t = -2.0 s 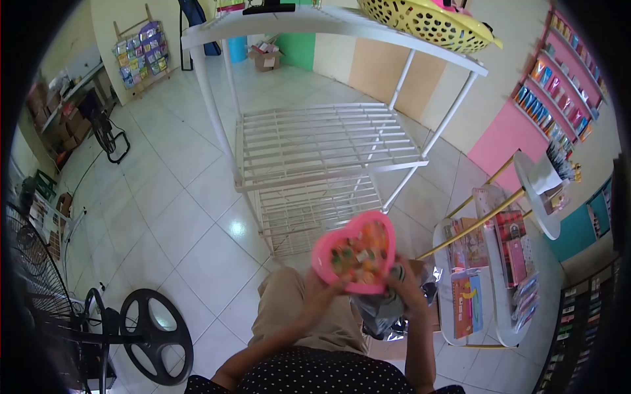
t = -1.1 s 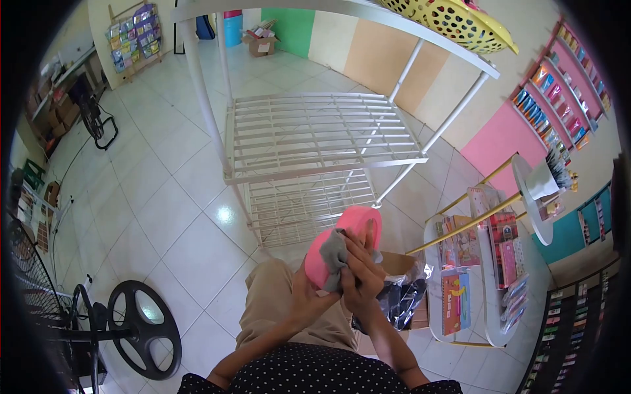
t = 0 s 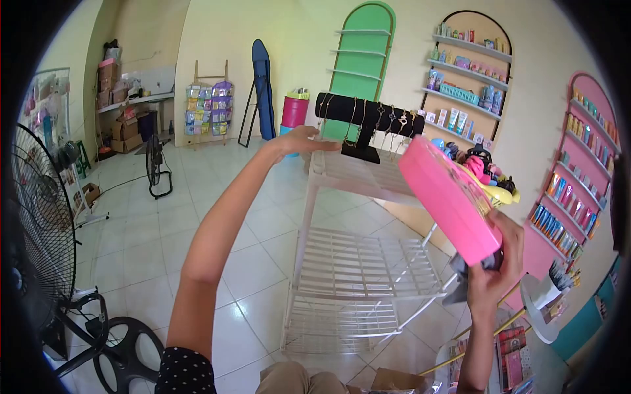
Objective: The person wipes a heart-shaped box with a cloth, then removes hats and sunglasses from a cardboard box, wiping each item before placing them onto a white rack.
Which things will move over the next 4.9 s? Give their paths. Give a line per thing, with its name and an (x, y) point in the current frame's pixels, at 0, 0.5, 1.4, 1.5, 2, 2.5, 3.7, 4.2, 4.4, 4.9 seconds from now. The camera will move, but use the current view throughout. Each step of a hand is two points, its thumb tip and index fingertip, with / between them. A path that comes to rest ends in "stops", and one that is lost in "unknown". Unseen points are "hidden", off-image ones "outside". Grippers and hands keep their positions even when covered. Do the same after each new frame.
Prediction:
pink heart-shaped box: (450, 199) (470, 233) (409, 170) (378, 158) (374, 173) hidden hidden hidden hidden hidden
gray cleaning cloth: (465, 276) (470, 289) (450, 233) (422, 208) (422, 225) outside outside (341, 385) outside outside
black bracelet display stand: (368, 122) (369, 121) (370, 115) (369, 117) (378, 135) hidden hidden hidden hidden hidden
black cap in plastic wrap: outside outside outside outside outside outside (334, 390) outside outside outside
left hand: (336, 149)/(318, 139) (349, 161)/(354, 144) (355, 156)/(357, 137) (352, 150)/(356, 134) (273, 126)/(263, 113) outside (322, 386)/(322, 379) outside/(327, 393) (319, 393)/(320, 392) (315, 392)/(315, 392)
right hand: (471, 243)/(495, 214) (480, 269)/(504, 246) (444, 205)/(456, 174) (417, 187)/(423, 154) (410, 190)/(415, 164) (444, 387)/(448, 384) outside (344, 383)/(348, 372) outside/(329, 385) outside

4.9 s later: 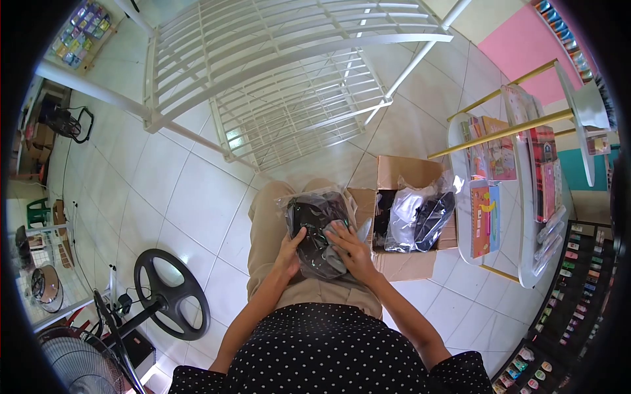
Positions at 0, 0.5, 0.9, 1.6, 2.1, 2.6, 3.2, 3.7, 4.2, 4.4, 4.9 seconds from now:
gray cleaning cloth: (341, 246) hidden hidden (360, 226) (344, 178) (351, 159) (350, 160) (350, 151) hidden hidden hidden
black cap in plastic wrap: (318, 231) (322, 229) (322, 231) (308, 177) (308, 130) (325, 112) stops
dark NY cap in plastic wrap: (434, 220) (434, 220) (434, 220) (434, 220) (434, 220) (434, 220) (434, 220) (434, 220) (436, 208) (442, 210) (397, 207)
left hand: (304, 229)/(307, 223) (308, 227)/(303, 219) (310, 229)/(307, 221) (287, 172)/(294, 172) (295, 130)/(290, 128) (320, 117)/(307, 108) (332, 102)/(317, 93) (307, 141)/(294, 130) (306, 209)/(295, 189) (314, 217)/(303, 195) (400, 248)/(392, 216)
right hand: (337, 248)/(329, 232) (349, 210)/(345, 202) (354, 248)/(351, 233) (348, 203)/(344, 202) (337, 151)/(335, 152) (347, 132)/(350, 132) (355, 133)/(361, 132) (359, 140)/(366, 140) (413, 225)/(454, 216) (422, 226)/(458, 218) (381, 252)/(418, 223)

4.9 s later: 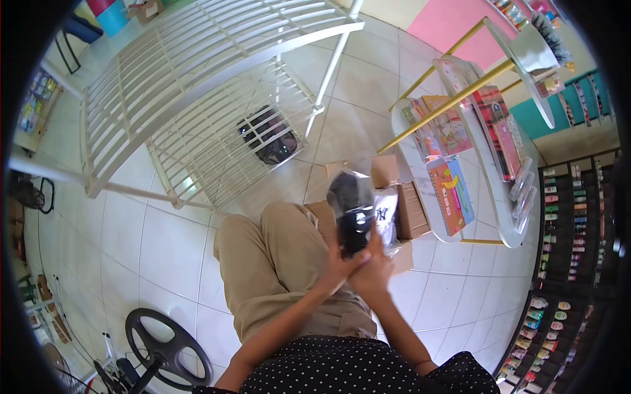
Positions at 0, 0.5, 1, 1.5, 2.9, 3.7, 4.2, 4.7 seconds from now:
gray cleaning cloth: hidden (287, 234) (284, 233) (317, 231) (260, 197) (402, 202) (294, 205) (297, 212)
dark NY cap in plastic wrap: (352, 212) (277, 238) (276, 237) (264, 208) (212, 171) stops
white NY cap in plastic wrap: (385, 215) (385, 215) (385, 215) (385, 215) (385, 215) (374, 220) (294, 235) (288, 232)
left hand: (365, 252)/(349, 222) (268, 250)/(274, 245) (276, 255)/(274, 246) (244, 218)/(247, 210) (251, 230)/(235, 215) (272, 232)/(255, 215) (298, 254)/(287, 238) (290, 254)/(279, 239)
right hand: (347, 261)/(377, 222) (285, 237)/(284, 220) (285, 242)/(272, 231) (298, 213)/(293, 212) (252, 183)/(256, 175) (388, 202)/(391, 193) (285, 209)/(288, 186) (302, 224)/(288, 210)

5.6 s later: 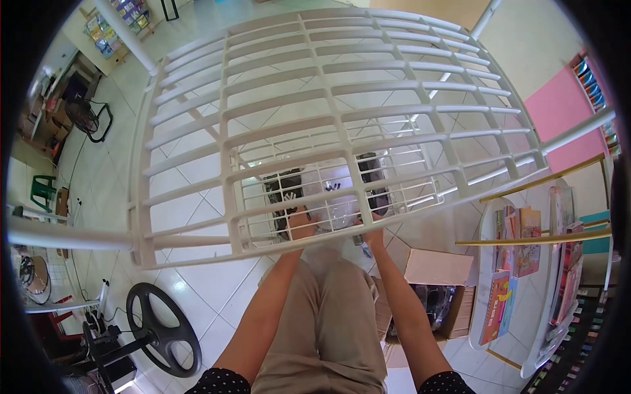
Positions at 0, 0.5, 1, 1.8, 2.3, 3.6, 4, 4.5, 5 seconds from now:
gray cleaning cloth: (364, 242) (367, 291) (425, 339) (402, 385) (387, 382) (446, 372) (447, 370) (428, 359) (422, 329)
sunglasses in clear sleeve with white sticker: hidden hidden (418, 309) (370, 343) (359, 346) (497, 75) (500, 78) (500, 87) (500, 87)
left hand: (320, 217)/(308, 201) (338, 286)/(329, 267) (341, 320)/(337, 300) (377, 365)/(371, 336) (342, 358)/(358, 333) (481, 54)/(456, 43) (482, 56)/(460, 46) (449, 298)/(462, 276) (342, 325)/(345, 311)
right hand: (354, 224)/(360, 214) (371, 274)/(371, 270) (410, 324)/(425, 318) (395, 393)/(419, 389) (379, 390)/outside (450, 377)/(472, 362) (453, 375)/(473, 359) (437, 337)/(434, 338) (422, 318)/(431, 315)

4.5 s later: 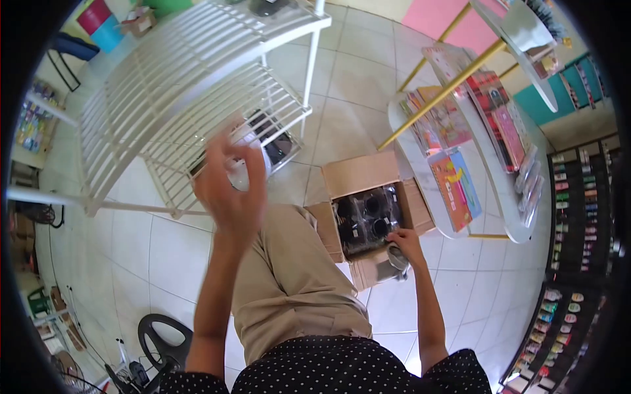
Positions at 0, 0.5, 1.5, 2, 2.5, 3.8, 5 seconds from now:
gray cleaning cloth: (395, 261) (381, 238) (280, 230) (278, 214) (324, 227) (299, 63) (384, 242)
black oval sunglasses: hidden (374, 214) (285, 231) (281, 219) (278, 206) (247, 10) hidden
left hand: (252, 145)/(235, 120) (258, 242)/(255, 228) (264, 231)/(285, 216) (259, 221)/(270, 203) (252, 192)/(254, 172) (233, 237)/(202, 202) (248, 246)/(233, 223)
right hand: (391, 236)/(391, 238) (374, 227)/(383, 221) (277, 251)/(274, 223) (279, 242)/(272, 208) (346, 208)/(325, 203) (263, 12)/(280, 10) (368, 218)/(374, 215)

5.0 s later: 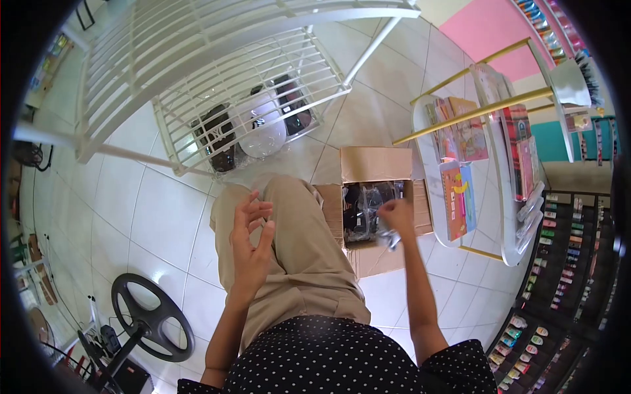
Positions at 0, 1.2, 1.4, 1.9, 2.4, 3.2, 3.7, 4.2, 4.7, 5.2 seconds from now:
gray cleaning cloth: (389, 237) (345, 242) (331, 215) (360, 252) (352, 47) (361, 45) (367, 44) (368, 51) (366, 236) (380, 247)
black round sunglasses: (373, 207) (325, 208) (326, 208) (292, 107) outside outside outside outside outside outside
left hand: (271, 222)/(257, 192) (329, 222)/(329, 206) (320, 227)/(313, 209) (290, 114)/(296, 92) outside unknown
right hand: (379, 210)/(384, 208) (344, 247)/(350, 220) (327, 237)/(320, 214) (393, 206)/(394, 195) outside unknown

